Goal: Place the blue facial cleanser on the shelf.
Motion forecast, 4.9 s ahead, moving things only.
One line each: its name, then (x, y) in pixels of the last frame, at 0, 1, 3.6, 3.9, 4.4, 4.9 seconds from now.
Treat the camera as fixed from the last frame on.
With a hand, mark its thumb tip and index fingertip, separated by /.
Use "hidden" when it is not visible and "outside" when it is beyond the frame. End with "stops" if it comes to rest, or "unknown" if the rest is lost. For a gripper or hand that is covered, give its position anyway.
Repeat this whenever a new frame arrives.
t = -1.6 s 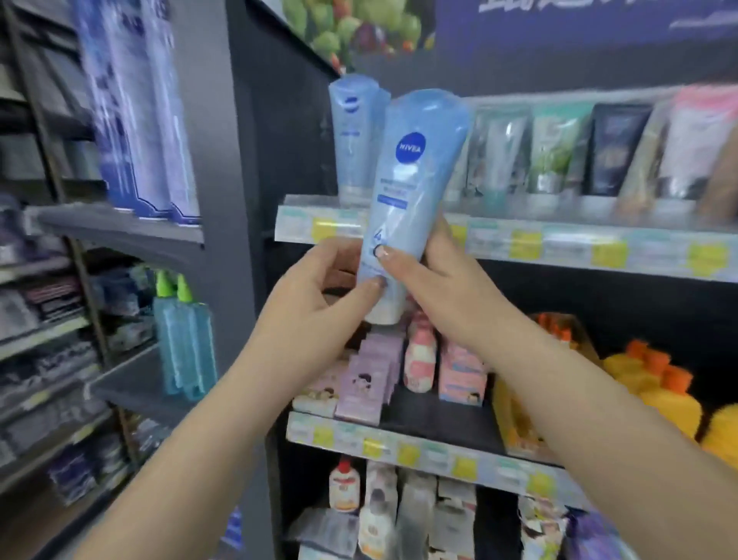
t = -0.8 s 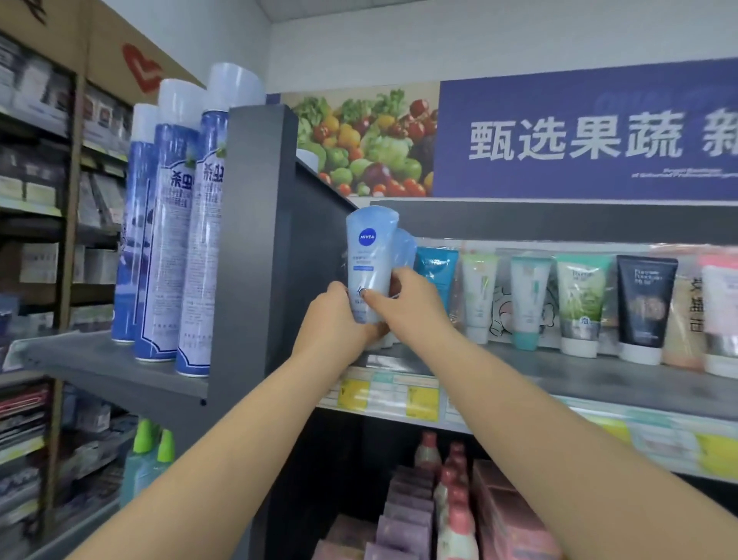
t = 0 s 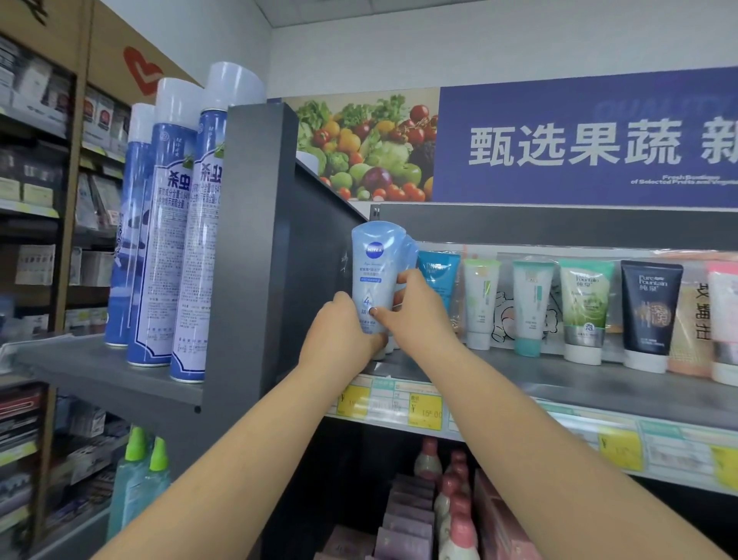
light blue Nivea tube: (375, 275) (369, 292) stops
left hand: (386, 328)/(357, 311) (455, 479)/(442, 404) unknown
right hand: (369, 303)/(390, 279) (448, 469)/(432, 400) unknown

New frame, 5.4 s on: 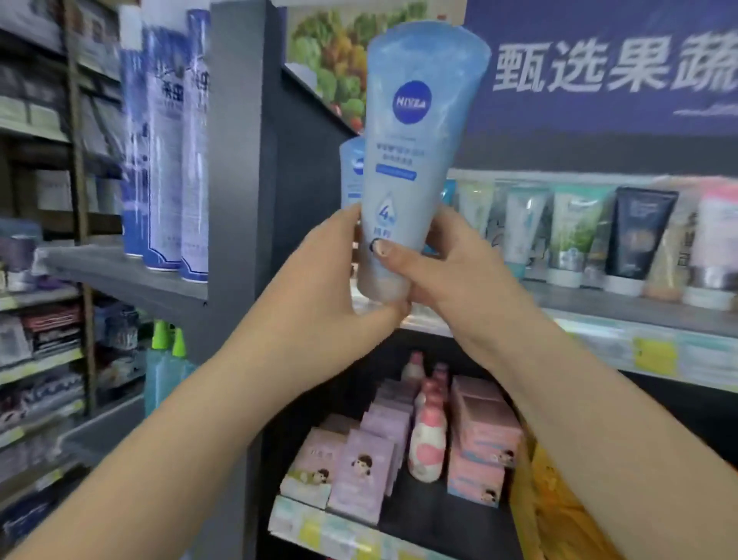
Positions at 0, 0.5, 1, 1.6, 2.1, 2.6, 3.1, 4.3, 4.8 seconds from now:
light blue Nivea tube: (406, 162) (371, 165) (354, 187) (354, 191) (363, 262) stops
left hand: (413, 287)/(425, 221) (374, 230)/(358, 205) (360, 251)/(347, 225) (372, 259)/(325, 199) (456, 486)/(442, 391) outside outside outside outside
right hand: (369, 249)/(379, 214) (342, 212)/(362, 192) (336, 230)/(362, 198) (367, 213)/(383, 194) (442, 444)/(440, 386) outside outside outside outside

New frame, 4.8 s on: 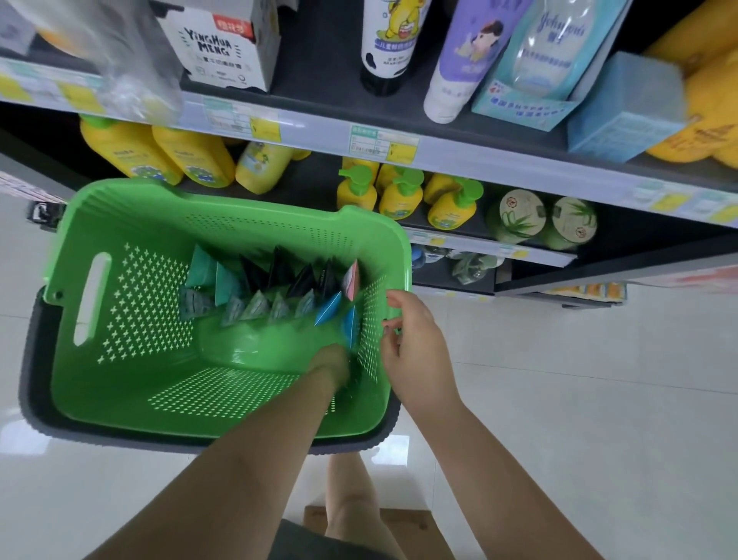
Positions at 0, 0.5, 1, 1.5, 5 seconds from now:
teal-blue facial cleanser tube: (334, 357) (313, 362) (105, 192) hidden hidden
left hand: (344, 369)/(346, 371) (302, 362)/(304, 363) unknown
right hand: (393, 326)/(383, 290) (381, 309)/(369, 283) (171, 290)/(208, 168) unknown

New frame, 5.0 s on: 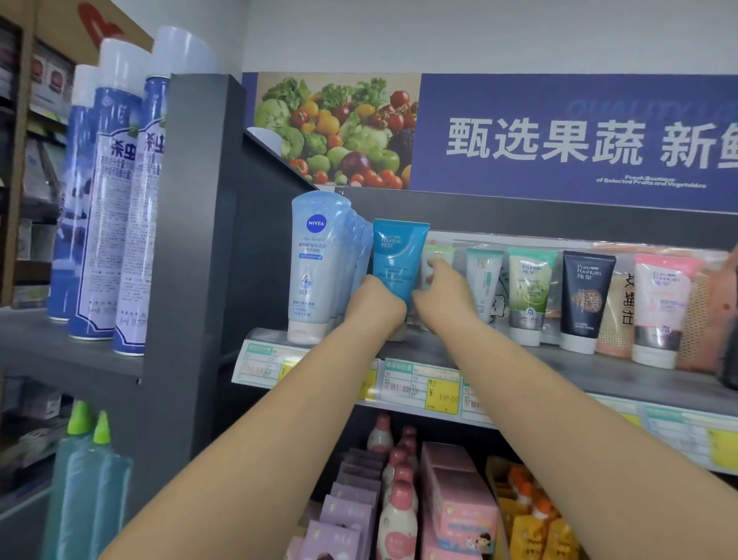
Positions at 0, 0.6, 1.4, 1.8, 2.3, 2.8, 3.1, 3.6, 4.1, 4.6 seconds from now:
teal-blue facial cleanser tube: (395, 268) (407, 290) stops
left hand: (392, 304)/(382, 290) (445, 452)/(445, 370) outside outside outside outside outside outside outside outside
right hand: (417, 288)/(417, 267) (432, 442)/(419, 360) outside outside unknown

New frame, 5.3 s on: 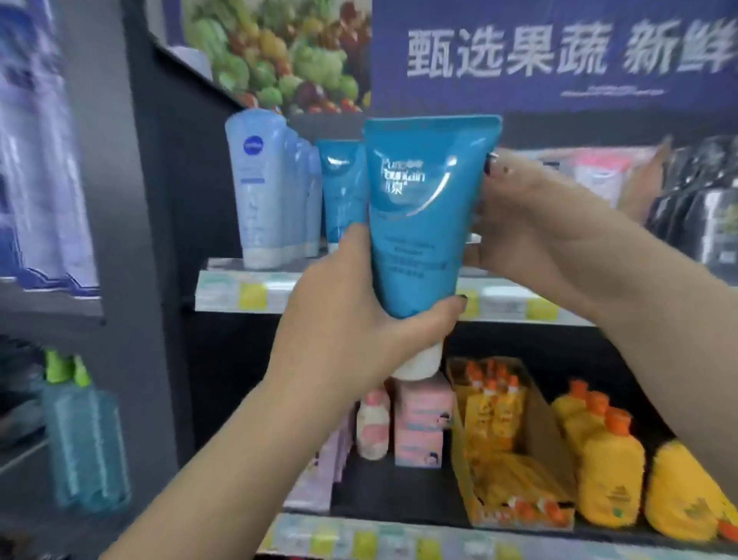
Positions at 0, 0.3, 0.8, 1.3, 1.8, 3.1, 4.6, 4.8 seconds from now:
teal-blue facial cleanser tube: (422, 237) (381, 103) (354, 171) (343, 183) stops
left hand: (469, 306)/(405, 257) (412, 148)/(366, 140) (370, 209)/(321, 166) (358, 215)/(318, 191) (365, 224)/(319, 192) (360, 206)/(323, 158) outside outside
right hand: (471, 166)/(410, 173) (376, 123)/(384, 117) (354, 195)/(363, 173) (355, 214)/(357, 195) (356, 221)/(363, 198) (374, 205)/(373, 168) outside outside

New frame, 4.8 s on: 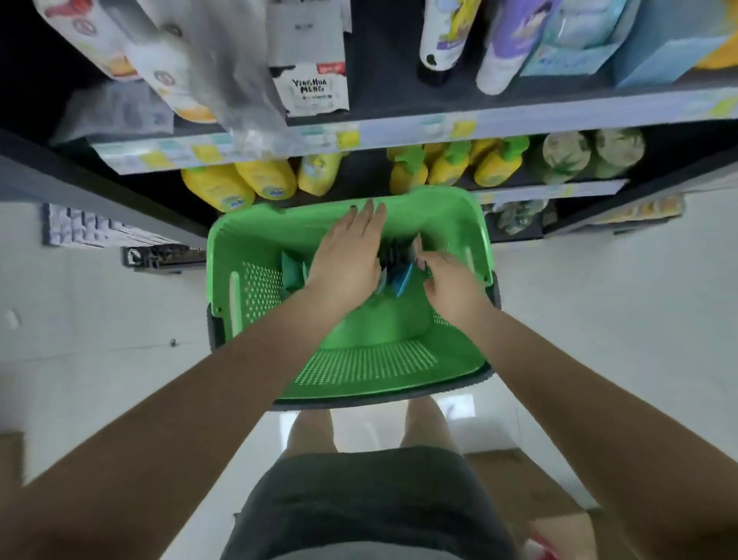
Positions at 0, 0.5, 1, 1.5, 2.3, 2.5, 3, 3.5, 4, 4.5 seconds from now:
teal-blue facial cleanser tube: (402, 279) (402, 279) (399, 282) (417, 286) hidden hidden hidden hidden hidden hidden
left hand: (372, 255)/(378, 195) (357, 261)/(359, 215) (360, 261)/(361, 219) (364, 251)/(365, 198) (407, 149)/outside unknown
right hand: (430, 278)/(418, 248) (408, 302)/(400, 281) (417, 302)/(408, 303) (438, 290)/(422, 293) unknown

